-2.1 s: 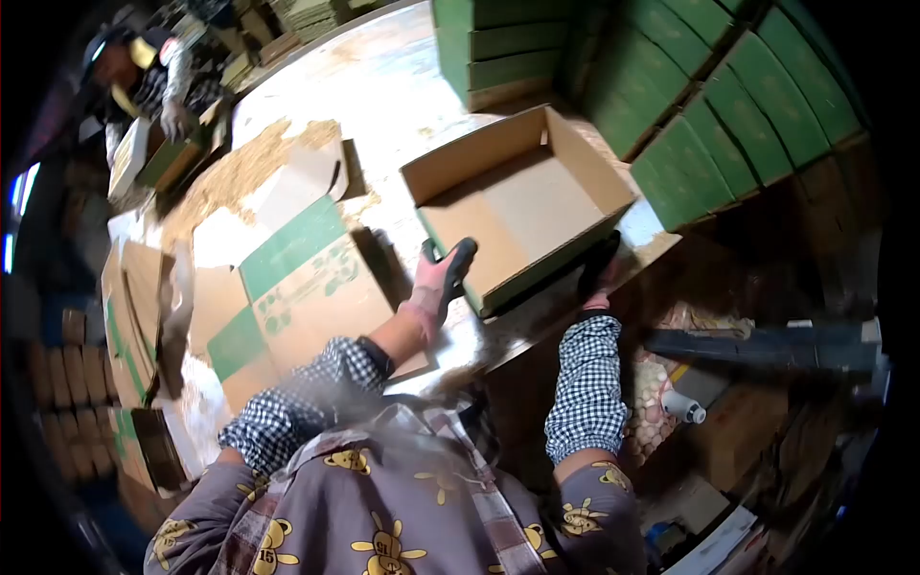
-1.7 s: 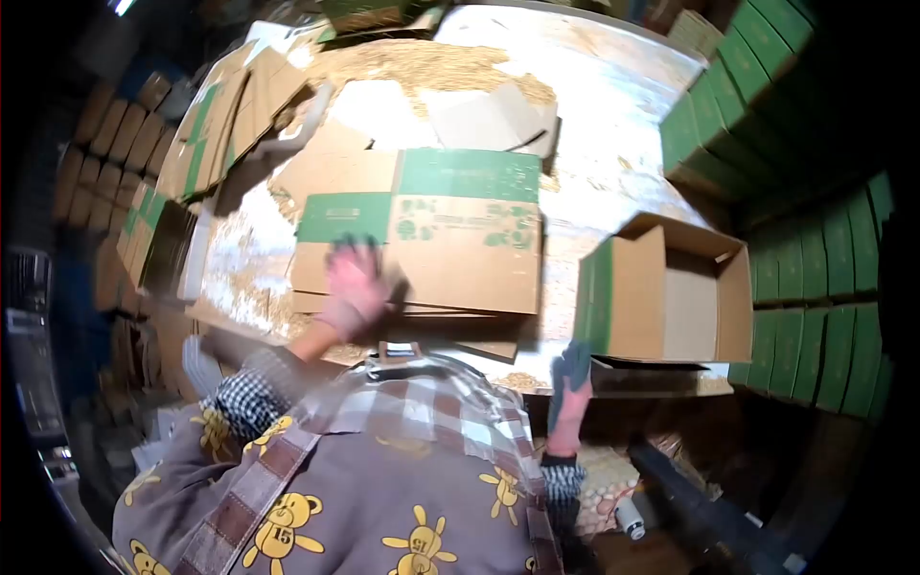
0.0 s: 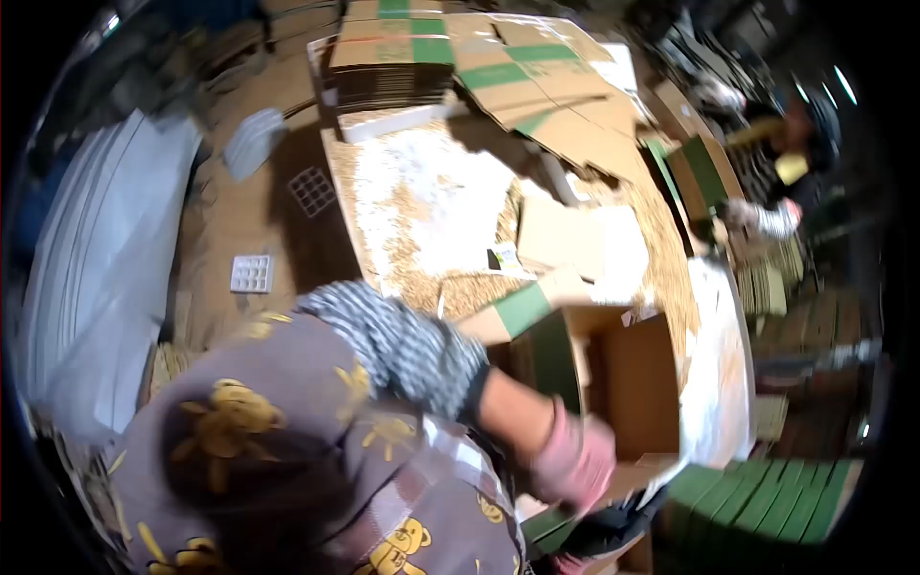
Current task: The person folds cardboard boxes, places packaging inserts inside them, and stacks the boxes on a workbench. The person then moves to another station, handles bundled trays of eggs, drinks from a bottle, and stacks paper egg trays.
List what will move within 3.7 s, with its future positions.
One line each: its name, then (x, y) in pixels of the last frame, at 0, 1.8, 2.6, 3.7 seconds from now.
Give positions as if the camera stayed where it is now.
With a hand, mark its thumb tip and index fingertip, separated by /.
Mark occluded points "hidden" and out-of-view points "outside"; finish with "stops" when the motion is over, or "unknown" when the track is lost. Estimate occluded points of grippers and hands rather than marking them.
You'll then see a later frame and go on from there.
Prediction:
green and brown cardboard box: (604, 395) (570, 386) (502, 451) (588, 381)
white foam tray filled with husks: hidden (450, 234) (627, 392) (579, 401)
left hand: (560, 496)/(570, 497) (431, 189)/(430, 177) (536, 340)/(593, 296) (534, 231)/(536, 195)
right hand: (625, 506)/(653, 487) (609, 457)/(635, 422) (629, 478)/(634, 445) (612, 440)/(633, 428)

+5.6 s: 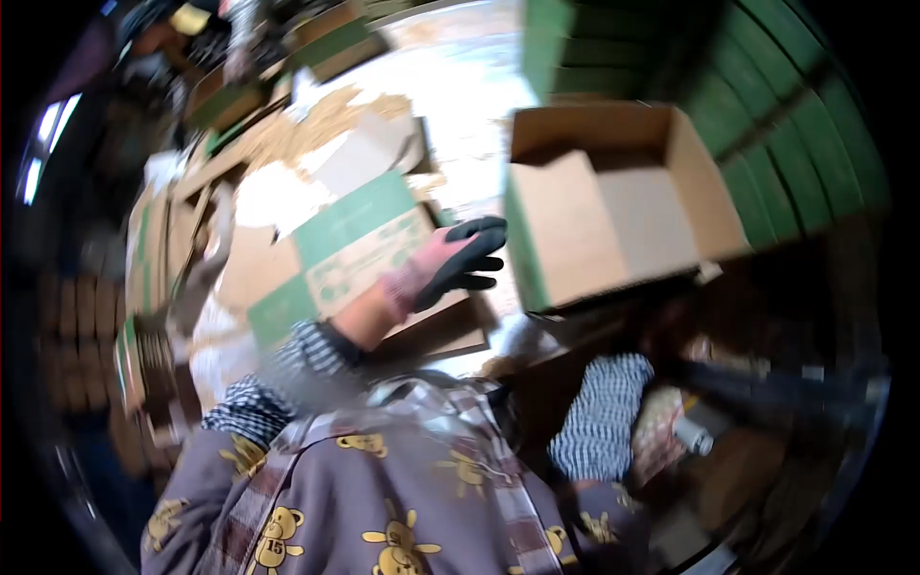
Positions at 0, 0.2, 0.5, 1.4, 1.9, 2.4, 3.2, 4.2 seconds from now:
green and brown cardboard box: (338, 266) (363, 282) (400, 314) (353, 268) (340, 258) (402, 277) (400, 253) (414, 320)
white foam tray filled with husks: hidden hidden hidden (179, 264) (179, 264) (199, 242) (214, 340) (209, 290)
left hand: (477, 235)/(479, 222) (337, 327)/(316, 297) (283, 429)/(286, 378) (234, 333)/(227, 298) (284, 383)/(293, 369) (228, 255)/(213, 247) (206, 367)/(213, 376) (173, 341)/(179, 319)
right hand: (668, 292)/(661, 263) (540, 335)/(551, 315) (398, 270)/(445, 196) (286, 362)/(257, 278) (302, 294)/(311, 235) (359, 272)/(352, 227) (345, 270)/(338, 230) (368, 225)/(363, 203)

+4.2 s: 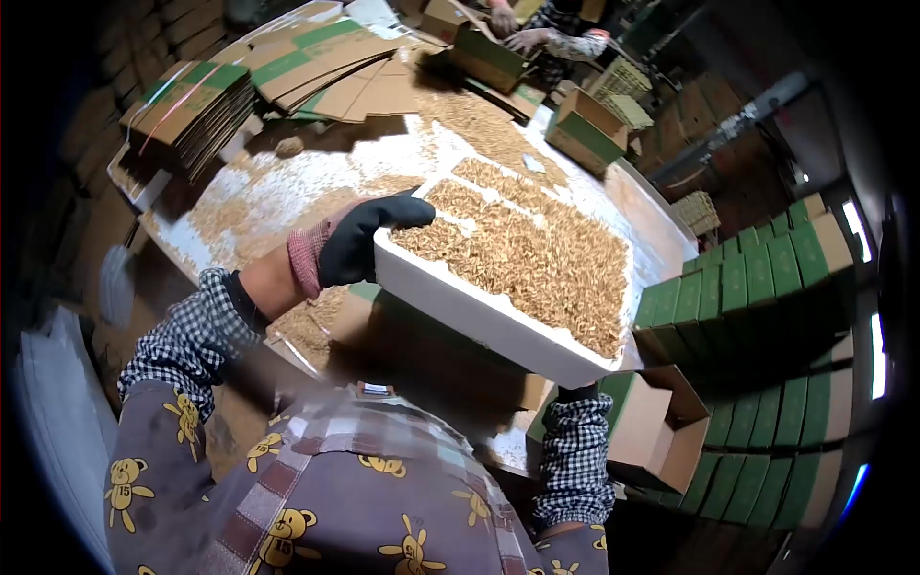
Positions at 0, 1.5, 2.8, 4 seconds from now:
green and brown cardboard box: (446, 367) (500, 309) (521, 326) (672, 410)
green and brown cardboard box: (389, 290) (389, 290) hidden (475, 375)
white foam tray filled with husks: (510, 266) (489, 308) hidden hidden
cardboard insert sheet: hidden (346, 151) (477, 317) hidden
left hand: (393, 222)/(413, 212) (316, 168)/(319, 154) (454, 303)/(458, 293) (447, 415)/(484, 378)
right hand: (569, 330)/(566, 306) (569, 347)/(587, 318) (571, 374)/(593, 347) (593, 392)/(640, 381)

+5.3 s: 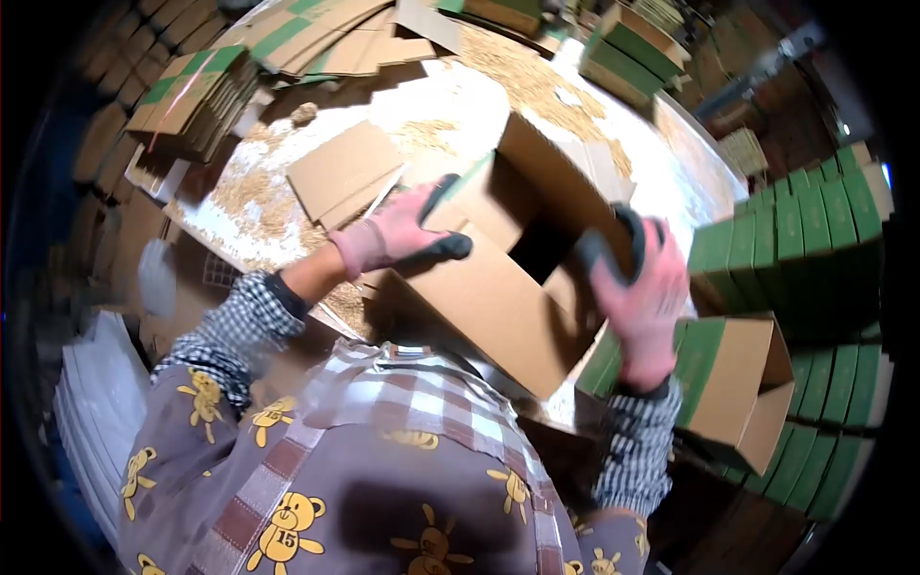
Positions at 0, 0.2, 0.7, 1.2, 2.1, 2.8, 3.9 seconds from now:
green and brown cardboard box: (517, 259) (522, 268) (495, 242) (489, 240) (527, 224) (529, 222) (499, 234)
white foam tray filled with husks: hidden hidden hidden hidden (339, 104) (322, 134) (508, 204)
left hand: (461, 241)/(453, 175) (442, 239)/(437, 199) (534, 367)/(548, 364) (303, 89)/(309, 91) (375, 134)/(379, 116) (294, 110)/(301, 100) (446, 175)/(435, 174)
right hand: (575, 282)/(616, 214) (509, 371)/(576, 284) (583, 301)/(616, 252) (563, 277)/(583, 247) (577, 272)/(594, 246) (593, 263)/(606, 223) (575, 285)/(606, 220)

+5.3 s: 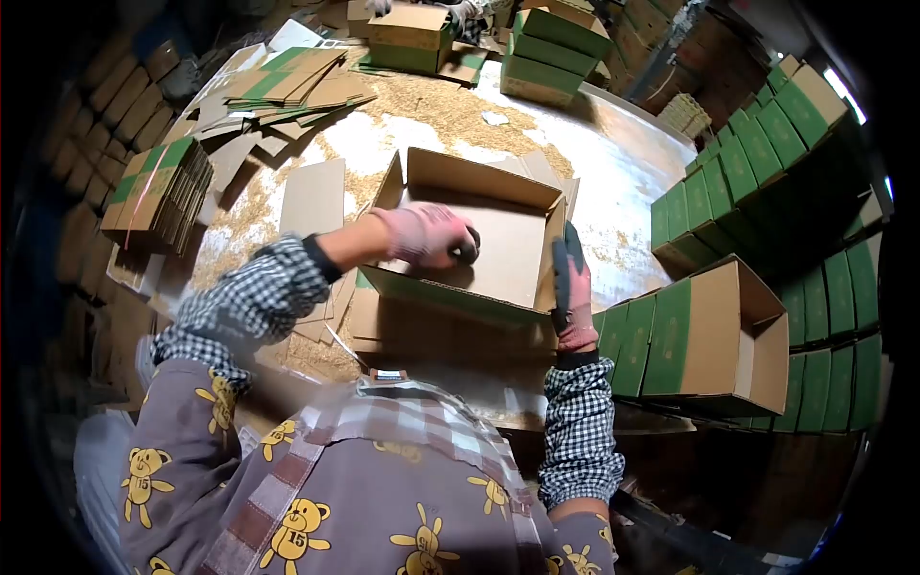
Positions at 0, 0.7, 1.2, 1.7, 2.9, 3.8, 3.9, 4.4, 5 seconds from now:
green and brown cardboard box: (467, 237) (465, 244) (566, 237) (759, 341) (735, 323) stops
green and brown cardboard box: (438, 331) (438, 331) (438, 331) (438, 331) (441, 282) (528, 271) (525, 263) (437, 246) (431, 223)
cardboard insert sheet: (482, 252) (465, 243) (581, 209) hidden hidden hidden hidden hidden hidden
left hand: (442, 260)/(468, 240) (417, 235)/(412, 224) (398, 212)/(417, 190) (734, 296)/(721, 293) (393, 282)/(414, 258) (397, 259)/(401, 231) (395, 236)/(397, 210) (367, 250)/(362, 206) (213, 211)/(196, 213)
right hand: (564, 251)/(568, 229) (504, 270)/(530, 249) (678, 367)/(686, 318) (752, 422)/(751, 401) (615, 270)/(646, 235) (492, 361)/(551, 295) (495, 359)/(560, 301) (444, 241)/(444, 202) (400, 191)/(405, 161)

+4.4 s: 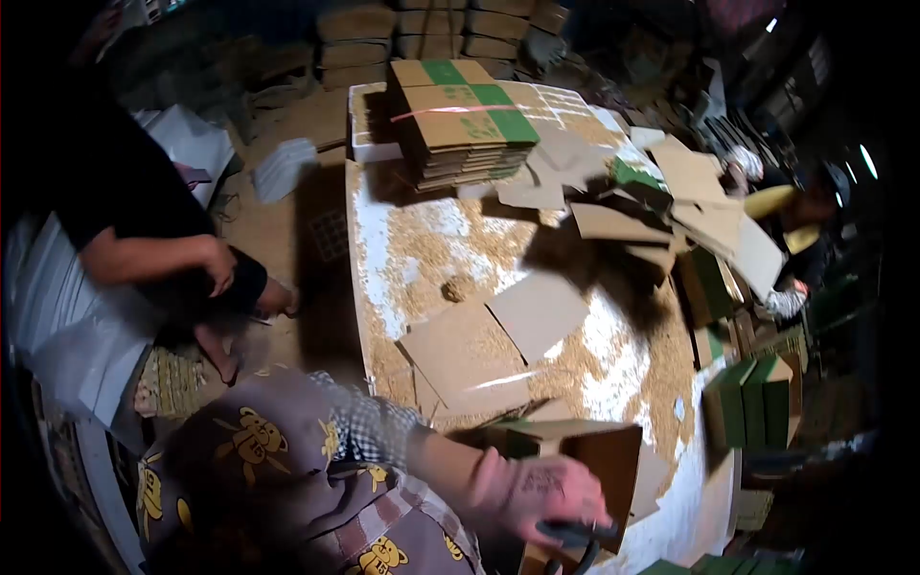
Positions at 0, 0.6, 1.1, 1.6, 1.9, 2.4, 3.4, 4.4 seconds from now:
green and brown cardboard box: (561, 482) (582, 399) (585, 432) (573, 467) (568, 480) (561, 512) (572, 521) (588, 524)
white foam tray filled with husks: hidden (481, 180) (474, 210) (491, 300) (489, 302) (487, 314) (493, 321) (575, 515)
left hand: (568, 545)/(602, 521) (478, 201)/(465, 178) (482, 269)/(488, 240) (471, 335)/(476, 300) (474, 353)/(491, 332) (487, 270)/(475, 236) (437, 268)/(451, 265) (547, 489)/(547, 476)
right hand: (581, 534)/(613, 516) (603, 452)/(629, 432) (600, 490)/(633, 467) (583, 555)/(613, 528) (579, 558)/(609, 531) outside/(593, 564) (578, 574)/(605, 558) (568, 573)/(605, 562)

